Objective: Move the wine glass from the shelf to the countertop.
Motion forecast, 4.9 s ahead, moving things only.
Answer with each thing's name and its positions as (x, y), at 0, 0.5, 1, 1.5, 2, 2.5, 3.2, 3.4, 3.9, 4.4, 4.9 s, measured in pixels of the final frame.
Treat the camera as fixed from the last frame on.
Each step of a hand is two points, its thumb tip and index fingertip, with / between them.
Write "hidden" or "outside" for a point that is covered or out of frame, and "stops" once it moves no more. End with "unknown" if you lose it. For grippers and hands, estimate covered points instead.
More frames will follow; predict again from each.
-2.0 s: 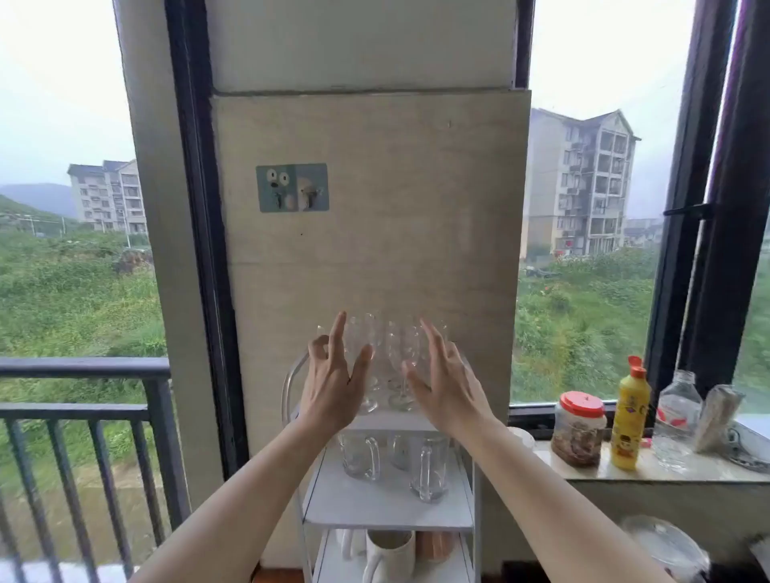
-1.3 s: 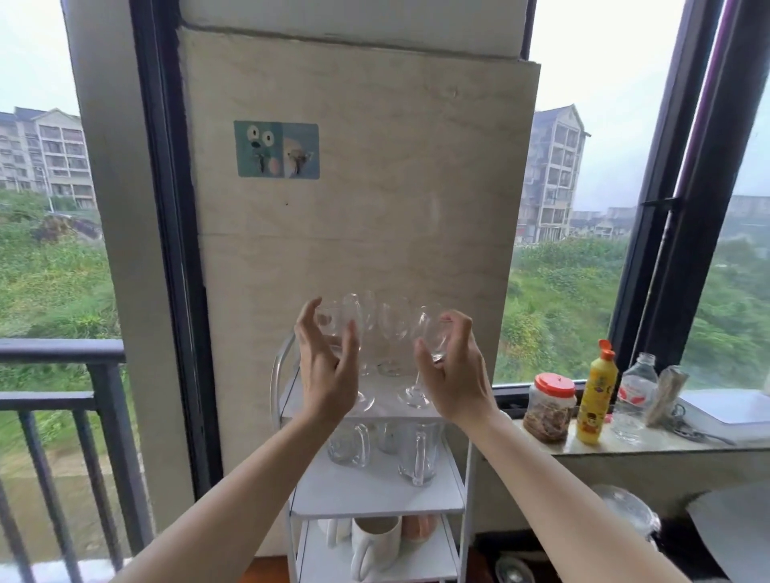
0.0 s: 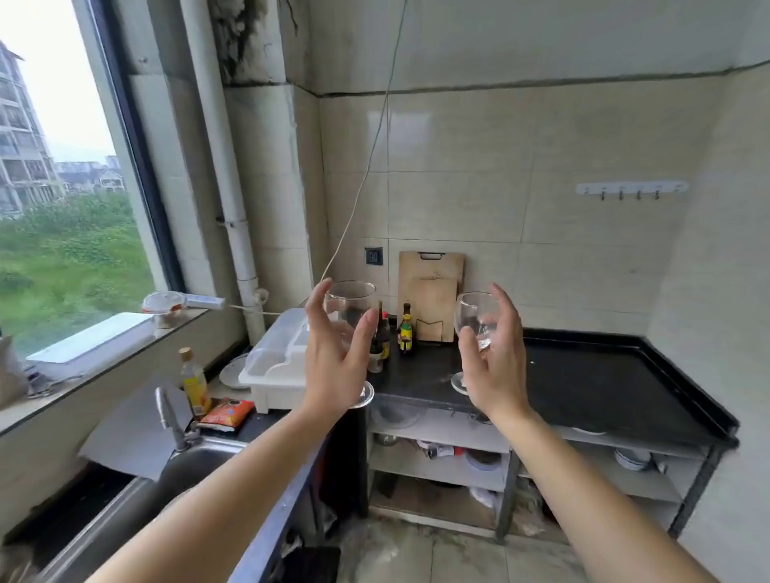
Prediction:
large clear wine glass: (353, 327) (474, 280) (601, 278) (618, 271) (611, 286) (616, 317) (619, 323) (620, 319) hidden hidden hidden
small clear wine glass: (476, 331) (544, 300) (673, 293) (671, 275) (653, 287) (644, 319) (639, 325) (639, 320) (639, 320) hidden hidden
left hand: (371, 314)/(334, 285) (488, 270)/(459, 253) (618, 272)/(599, 260) (630, 268)/(616, 260) (620, 285)/(606, 279) (623, 320)/(607, 312) (623, 328)/(610, 316) (620, 322)/(602, 310) (565, 269)/(557, 259) (496, 273)/(479, 260) (457, 355)/(434, 342)
right hand: (467, 327)/(491, 285) (538, 297)/(553, 277) (665, 290)/(701, 275) (664, 272)/(678, 271) (645, 287)/(661, 286) (636, 327)/(640, 321) (633, 333)/(642, 327) (642, 331)/(651, 320) (596, 271)/(602, 258) (514, 264)/(512, 247) (437, 324)/(420, 292)

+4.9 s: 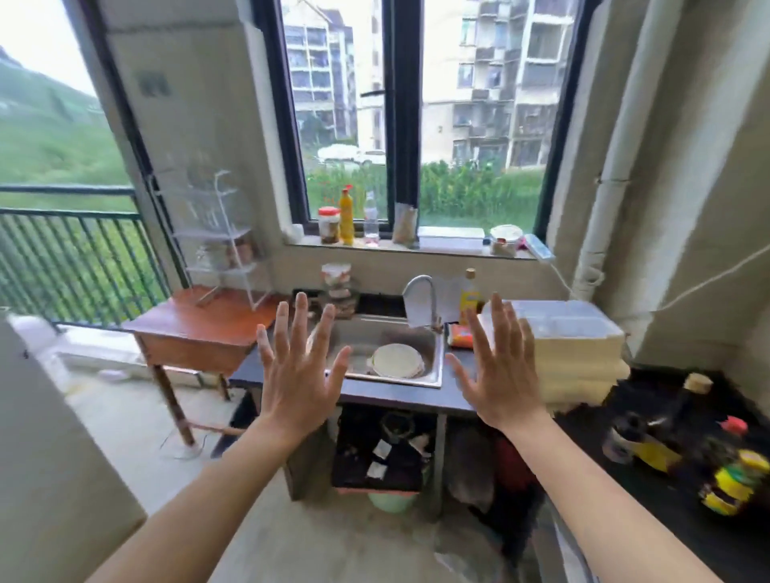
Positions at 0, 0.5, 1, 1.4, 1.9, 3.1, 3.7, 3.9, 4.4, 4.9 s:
small clear wine glass: hidden hidden (179, 169) (179, 169) (179, 169) (157, 149) (205, 175) (239, 185) (362, 251) (640, 396)
small clear wine glass: hidden hidden (216, 169) (216, 169) (216, 169) (201, 150) (243, 189) (273, 205) (430, 319) outside
left hand: (346, 353)/(328, 309) (191, 266)/(172, 240) (171, 223)/(153, 207) (144, 211)/(128, 195) (167, 171)/(154, 153) (162, 145)/(150, 132) (212, 175)/(209, 159) (246, 185)/(248, 168) (373, 253)/(389, 217) (671, 421)/(699, 350)
right hand: (452, 356)/(471, 306) (264, 278)/(275, 241) (221, 228)/(229, 204) (183, 216)/(187, 191) (198, 169)/(213, 150) (187, 145)/(210, 134) (229, 183)/(253, 169) (264, 197)/(282, 182) (410, 297)/(465, 293) (726, 555)/outside

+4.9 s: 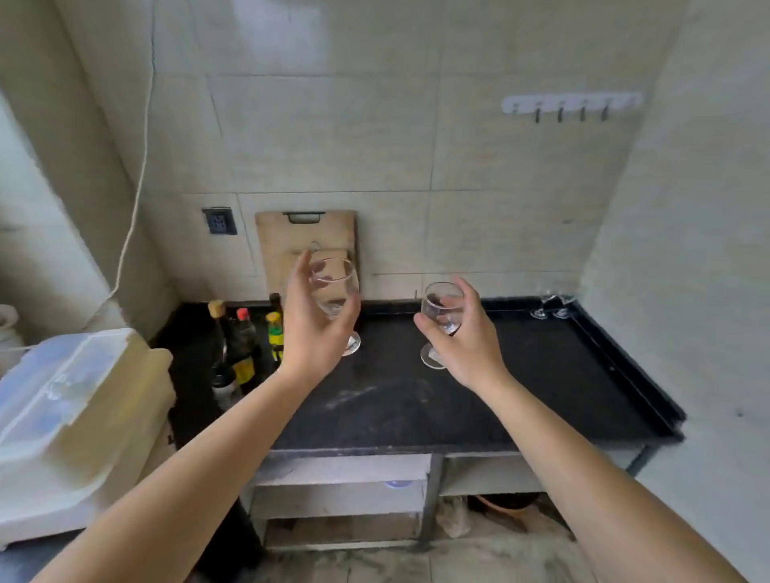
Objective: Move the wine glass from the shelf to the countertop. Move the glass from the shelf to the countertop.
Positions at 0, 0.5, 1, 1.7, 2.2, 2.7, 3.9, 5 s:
small clear wine glass: (334, 297) (500, 253) (557, 253) (550, 303) (554, 311) stops
small clear wine glass: (442, 317) (587, 284) (615, 272) (585, 303) (577, 307) stops
left hand: (355, 292)/(309, 249) (514, 247)/(495, 220) (577, 249)/(561, 233) (564, 298)/(551, 286) (566, 307)/(556, 292) (557, 274)/(546, 263) (108, 341)/(24, 317) unknown
right hand: (416, 315)/(451, 277) (563, 267)/(602, 252) (604, 260)/(625, 254) (578, 299)/(585, 289) (571, 303)/(577, 296) (587, 279)/(596, 269) (201, 292)/(187, 244) unknown

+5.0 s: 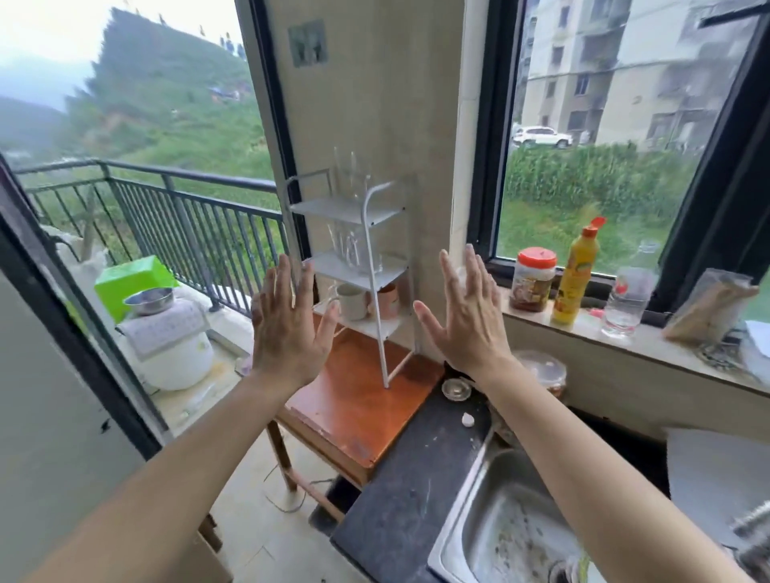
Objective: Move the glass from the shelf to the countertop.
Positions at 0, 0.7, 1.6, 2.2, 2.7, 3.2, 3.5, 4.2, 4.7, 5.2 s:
grid-patterned glass mug: (344, 246) (344, 246) (339, 243) (306, 270) (326, 306) (384, 391) outside hidden hidden hidden
smooth clear glass mug: (371, 254) (371, 254) (364, 254) (325, 261) (332, 310) (364, 503) outside hidden hidden hidden
left hand: (333, 303)/(306, 264) (286, 241)/(278, 218) (330, 231)/(337, 238) (281, 267)/(284, 277) (302, 302)/(299, 313) (371, 384)/(354, 409) outside unknown
right hand: (420, 303)/(448, 253) (333, 238)/(353, 206) (345, 268)/(348, 252) (319, 261)/(316, 285) (334, 308)/(328, 339) (349, 505)/(330, 575) outside unknown

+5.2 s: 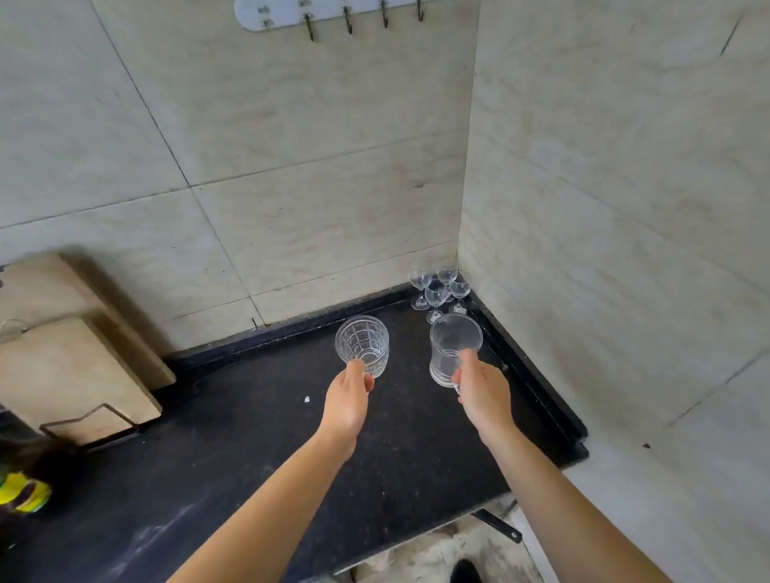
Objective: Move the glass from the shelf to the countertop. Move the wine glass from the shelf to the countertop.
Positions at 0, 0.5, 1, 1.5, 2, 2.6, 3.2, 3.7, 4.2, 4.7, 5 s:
grid-patterned glass mug: (362, 345) (367, 308) (369, 300) (371, 294) (368, 288) stops
smooth clear glass mug: (455, 349) (424, 308) (402, 294) (398, 288) stops
left hand: (357, 368)/(366, 387) (365, 329)/(374, 338) (366, 314)/(375, 323) (365, 299)/(374, 320) (315, 310)/(292, 297) outside unknown
right hand: (465, 352)/(460, 385) (430, 316)/(428, 335) (407, 298)/(403, 317) (402, 286)/(406, 309) (355, 296)/(368, 271) outside unknown

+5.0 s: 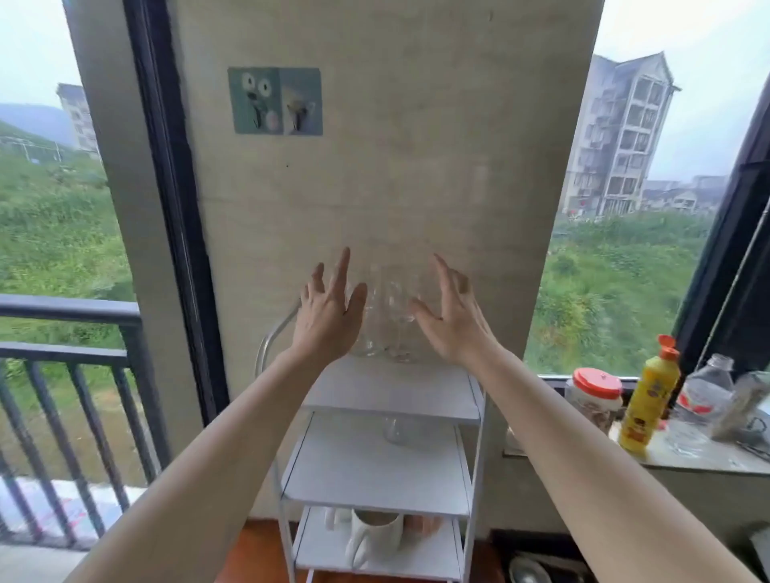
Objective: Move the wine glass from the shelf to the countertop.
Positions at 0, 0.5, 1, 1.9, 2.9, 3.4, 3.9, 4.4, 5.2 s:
clear wine glass: (369, 307) (353, 307) (370, 282) hidden hidden hidden hidden hidden hidden
clear wine glass: (404, 311) (416, 312) (558, 272) hidden hidden hidden hidden hidden hidden
left hand: (362, 284)/(345, 249) (365, 292)/(340, 284) (388, 261)/(338, 235) unknown
right hand: (413, 298)/(435, 252) (403, 302)/(429, 294) (551, 267)/(602, 219) unknown

